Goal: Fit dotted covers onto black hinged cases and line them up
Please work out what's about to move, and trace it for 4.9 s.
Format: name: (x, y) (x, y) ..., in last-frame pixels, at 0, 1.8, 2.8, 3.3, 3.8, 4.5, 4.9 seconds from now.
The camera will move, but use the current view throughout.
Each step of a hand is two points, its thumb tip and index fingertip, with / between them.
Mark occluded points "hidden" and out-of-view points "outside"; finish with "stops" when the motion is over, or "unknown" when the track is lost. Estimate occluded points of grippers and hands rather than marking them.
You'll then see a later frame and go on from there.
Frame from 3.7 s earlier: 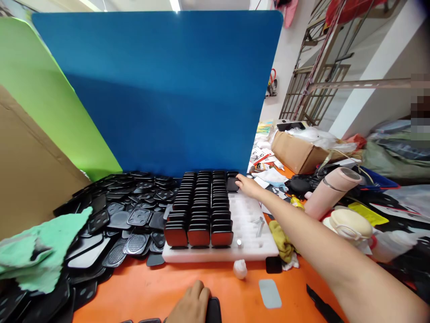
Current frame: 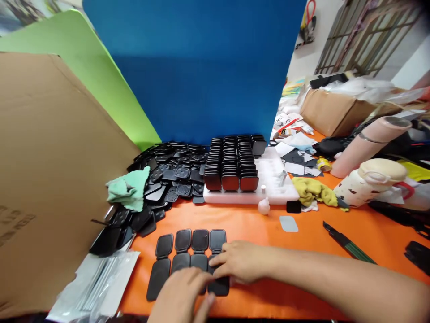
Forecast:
black hinged case: (160, 267) (160, 267) (160, 267) (196, 249) (221, 235) (227, 242) (226, 201)
black hinged case: (181, 252) (181, 252) (181, 252) hidden hidden (289, 164) (261, 149)
black hinged case: (200, 252) (251, 217) (260, 147) (258, 150) (258, 150) (258, 150) hidden
black hinged case: (218, 260) (259, 149) hidden hidden hidden hidden hidden
right hand: (230, 284)/(219, 279) (259, 150)/(261, 151) (261, 147)/(262, 149) (273, 145)/(271, 147) unknown

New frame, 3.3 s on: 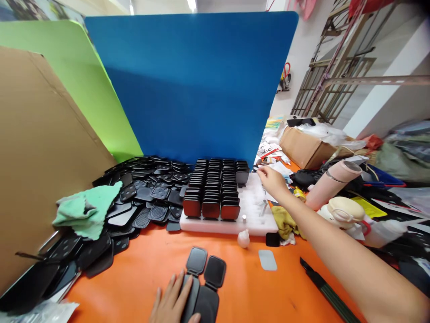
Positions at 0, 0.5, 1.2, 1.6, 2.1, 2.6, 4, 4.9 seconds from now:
black hinged case: (166, 281) (194, 277) (200, 289) (204, 239) (245, 177) (247, 180) stops
black hinged case: hidden hidden (270, 199) (245, 177) hidden hidden hidden hidden

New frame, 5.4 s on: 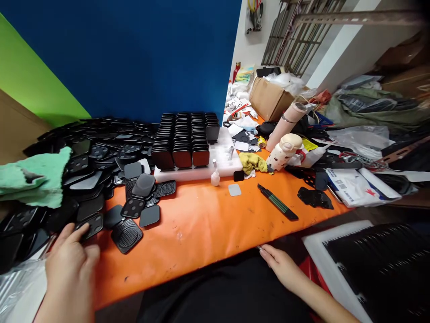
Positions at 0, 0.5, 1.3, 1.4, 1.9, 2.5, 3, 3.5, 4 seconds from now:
black hinged case with dots: (90, 216) (200, 248) (206, 245) (208, 241) (216, 236) (216, 243) (213, 235) (211, 234) (210, 246)
silver metal rod: (265, 253) (227, 250) (225, 231) (225, 231) (220, 237) (218, 242) (215, 246) (217, 244) hidden
left hand: (94, 221)/(79, 214) (201, 237)/(197, 222) (213, 249)/(213, 234) (215, 252)/(214, 234) (211, 260)/(215, 227) (219, 268)/(220, 229) (215, 257)/(210, 225) (211, 257)/(209, 224) (216, 272)/(215, 230)
right hand: (259, 254)/(257, 262) (218, 254)/(221, 254) (229, 226)/(229, 230) (226, 229)/(228, 231) (220, 239)/(218, 245) (213, 243)/(218, 256) (210, 248)/(216, 257) (207, 246)/(216, 252) (211, 229)/(213, 243)

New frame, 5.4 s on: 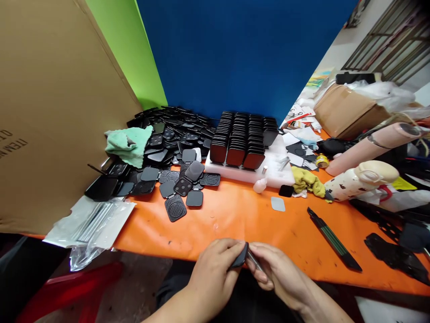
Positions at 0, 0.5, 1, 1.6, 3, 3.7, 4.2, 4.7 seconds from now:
black hinged case with dots: (240, 257) (244, 262) (246, 260) (245, 251) (236, 227) (237, 217) stops
black hinged case with dots: (172, 202) (172, 202) (172, 202) (172, 202) (172, 202) (167, 204) (200, 230) (222, 238)
silver metal rod: (255, 261) (254, 264) (260, 273) (256, 263) (249, 224) (257, 226) (250, 223) (251, 220)
left hand: (235, 265)/(251, 247) (235, 267)/(255, 246) (238, 261)/(257, 247) (244, 256)/(255, 246) unknown
right hand: (248, 242)/(250, 263) (249, 243)/(254, 265) (253, 241)/(253, 259) (247, 243)/(246, 255) (241, 223)/(241, 230) (251, 222)/(249, 225) (250, 222)/(242, 217) (254, 222)/(246, 219)

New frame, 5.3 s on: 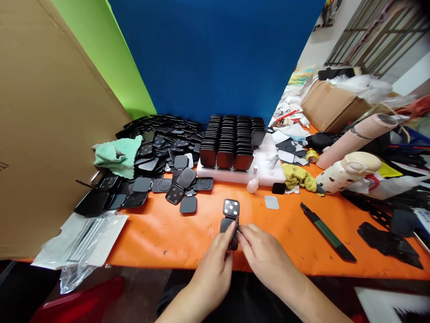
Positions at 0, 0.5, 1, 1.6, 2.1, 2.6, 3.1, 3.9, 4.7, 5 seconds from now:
black hinged case with dots: (234, 233) (230, 255) (229, 249) (230, 254) (224, 256) (222, 253) (212, 245) (221, 263) (215, 226) (212, 224)
left hand: (230, 254)/(234, 224) (225, 276)/(231, 237) (228, 275)/(230, 236) (218, 287)/(230, 243) (228, 268)/(231, 238) (211, 267)/(229, 245) (214, 247)/(220, 238) (219, 267)/(227, 257) (214, 208)/(217, 198) (190, 213)/(197, 200)
right hand: (240, 236)/(235, 243) (230, 250)/(232, 263) (228, 258)/(237, 270) (233, 249)/(234, 261) (231, 240)/(233, 256) (230, 239)/(232, 258) (230, 236)/(226, 256) (228, 246)/(228, 260) (254, 227)/(252, 236) (254, 229)/(251, 236)

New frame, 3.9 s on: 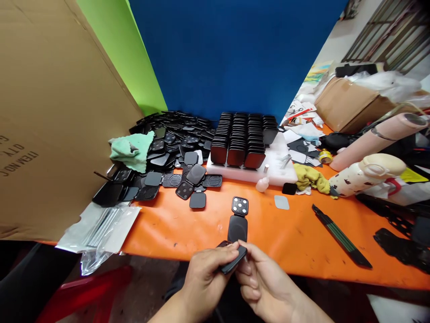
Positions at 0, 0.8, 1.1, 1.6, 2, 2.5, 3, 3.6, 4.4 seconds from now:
black hinged case with dots: (232, 257) (223, 221) stops
black hinged case with dots: (198, 199) (198, 199) (199, 199) (184, 199) (227, 227) (250, 236) (251, 238) (247, 236) (248, 257)
silver metal rod: hidden hidden hidden (270, 235) (248, 243) (267, 236) (260, 246) (255, 249) (258, 253)
left hand: (231, 261)/(239, 252) (223, 204)/(226, 195) (199, 207)/(206, 195) (175, 197)/(175, 195) (228, 215)/(231, 213) (243, 261)/(249, 220) (243, 276)/(252, 231) (243, 273)/(248, 228) (249, 294)/(251, 237)
right hand: (239, 241)/(239, 254) (264, 225)/(261, 234) (264, 227)/(260, 234) (258, 230)/(258, 234) (238, 241)/(236, 251) (254, 236)/(251, 233) (250, 246)/(254, 255) (248, 249)/(249, 256) (254, 240)/(255, 255)

